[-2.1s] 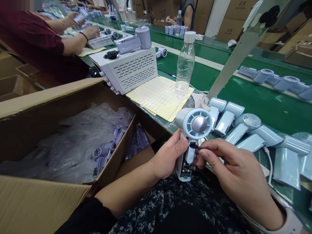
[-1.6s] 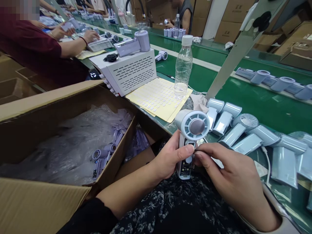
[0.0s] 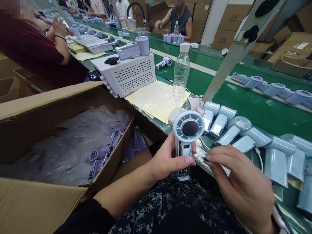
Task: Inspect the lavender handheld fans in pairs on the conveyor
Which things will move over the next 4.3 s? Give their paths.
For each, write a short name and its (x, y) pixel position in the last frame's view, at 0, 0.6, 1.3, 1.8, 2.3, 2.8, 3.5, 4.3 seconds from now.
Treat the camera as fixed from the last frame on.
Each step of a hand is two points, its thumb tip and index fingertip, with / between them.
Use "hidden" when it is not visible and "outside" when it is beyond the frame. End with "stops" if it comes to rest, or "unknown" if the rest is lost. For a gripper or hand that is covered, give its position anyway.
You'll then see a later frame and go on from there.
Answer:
light blue handheld fan: (185, 140) (186, 141) (189, 145) (194, 151) (191, 144) (199, 149) (196, 150) outside
small black round display cover: (205, 159) (203, 162) (200, 166) (202, 162) (203, 159) (205, 155) (199, 154) hidden
left hand: (197, 161)/(192, 146) (192, 165)/(185, 144) (199, 166)/(193, 140) (199, 173)/(197, 147) (202, 168)/(194, 139) (212, 170)/(202, 146) (208, 170)/(200, 148) (234, 158)/(238, 152)
right hand: (211, 159)/(205, 164) (217, 153)/(213, 157) (202, 166)/(197, 169) (221, 185)/(204, 181) (235, 162)/(239, 153) (206, 150)/(207, 163) (201, 148)/(202, 159) outside/(294, 157)

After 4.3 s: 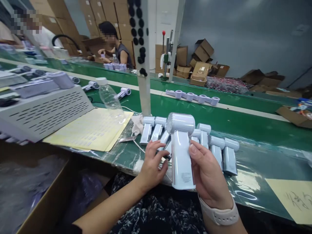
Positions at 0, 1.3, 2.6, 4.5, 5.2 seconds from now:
light blue handheld fan: (182, 148) (276, 159) hidden hidden hidden
light blue handheld fan: (216, 150) (225, 151) (124, 147) (146, 177) (149, 157)
light blue handheld fan: (231, 155) (238, 148) (129, 141) (177, 162) (177, 158)
white charging cable: (141, 150) (141, 150) (146, 213) hidden (161, 193)
left hand: (168, 160)/(168, 154) outside (103, 143)/(136, 147) (142, 172)/(149, 148) (158, 172)/(159, 158)
right hand: (184, 144)/(175, 147) (227, 156)/(232, 159) (159, 181)/(160, 186) (166, 178)/(161, 163) (176, 167)/(173, 158)

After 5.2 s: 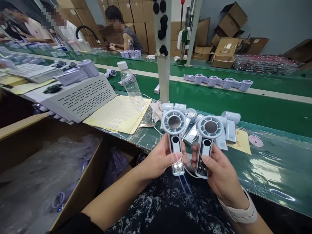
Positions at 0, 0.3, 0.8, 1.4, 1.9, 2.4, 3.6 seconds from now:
light blue handheld fan: (175, 139) (174, 138) (172, 139) (172, 138) (167, 135) (185, 146) (184, 145)
light blue handheld fan: (206, 143) (200, 141) (201, 144) (202, 146) (205, 145) (211, 150) (215, 153)
left hand: (183, 155)/(182, 142) (182, 153)/(179, 142) (180, 152)/(178, 141) (179, 145)/(177, 139) (170, 139)/(172, 133) (177, 138)/(179, 139) (184, 141)/(186, 138)
right hand: (201, 152)/(197, 143) (197, 150)/(192, 141) (198, 153)/(192, 145) (199, 149)/(192, 146) (202, 149)/(194, 148) (221, 144)/(203, 144) (221, 146)/(217, 135)

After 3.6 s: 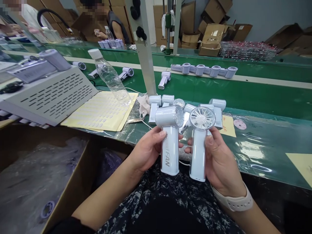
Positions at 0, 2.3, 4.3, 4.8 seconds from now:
light blue handheld fan: (200, 140) (245, 125) hidden hidden
clear bubble wrap bag: hidden hidden (64, 145) (51, 151)
left hand: (169, 132)/(172, 129) (113, 118)/(115, 121) (86, 141)/(81, 140) (64, 133)/(63, 130)
right hand: (205, 132)/(203, 123) (237, 114)/(227, 117) unknown

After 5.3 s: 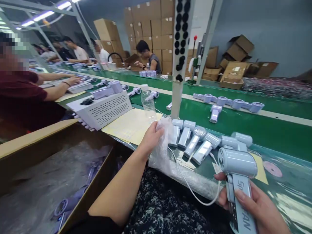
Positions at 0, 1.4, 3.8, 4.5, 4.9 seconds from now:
lavender handheld fan: (215, 112) (215, 112) (200, 103) (183, 153) (180, 145)
lavender handheld fan: hidden hidden hidden (190, 155) (194, 140)
white charging cable: (194, 194) (194, 194) (194, 194) (194, 194) (192, 213)
clear bubble wrap bag: (162, 146) (150, 148) hidden hidden hidden
left hand: (164, 126)/(165, 125) (175, 164)/(190, 158) (143, 156)/(151, 164) (171, 145)/(185, 154) (163, 134)/(187, 141)
right hand: (233, 182)/(219, 177) (179, 175)/(177, 169) (200, 108)/(202, 111) (215, 155)/(211, 156) (195, 182)/(193, 192)

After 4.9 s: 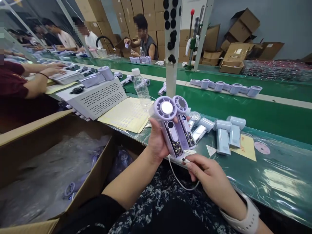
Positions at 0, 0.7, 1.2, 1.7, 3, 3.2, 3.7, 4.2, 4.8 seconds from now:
lavender handheld fan: (169, 125) (158, 126) (159, 131) (162, 141) (178, 139) (179, 138) (184, 140) (178, 142) (183, 138)
lavender handheld fan: (183, 121) (171, 121) (172, 124) (169, 127) (216, 145) (205, 143) (212, 147) (214, 156) (214, 147)
white charging cable: (182, 185) (178, 190) (181, 187) (182, 187) (193, 182) stops
left hand: (152, 116)/(178, 123) (140, 118)/(167, 129) (139, 127)/(170, 136) (140, 146)/(174, 146) (181, 160)/(180, 149) (185, 152)/(184, 142) (192, 154)/(188, 144) (186, 148)/(187, 140) (190, 146)/(187, 139)
right hand: (186, 161)/(184, 169) (181, 160)/(179, 172) (186, 157)/(186, 174) (187, 158)/(185, 166) (206, 153)/(201, 148) (202, 151)/(198, 143) (213, 156)/(204, 144) (210, 154)/(202, 152) (213, 151)/(204, 150)

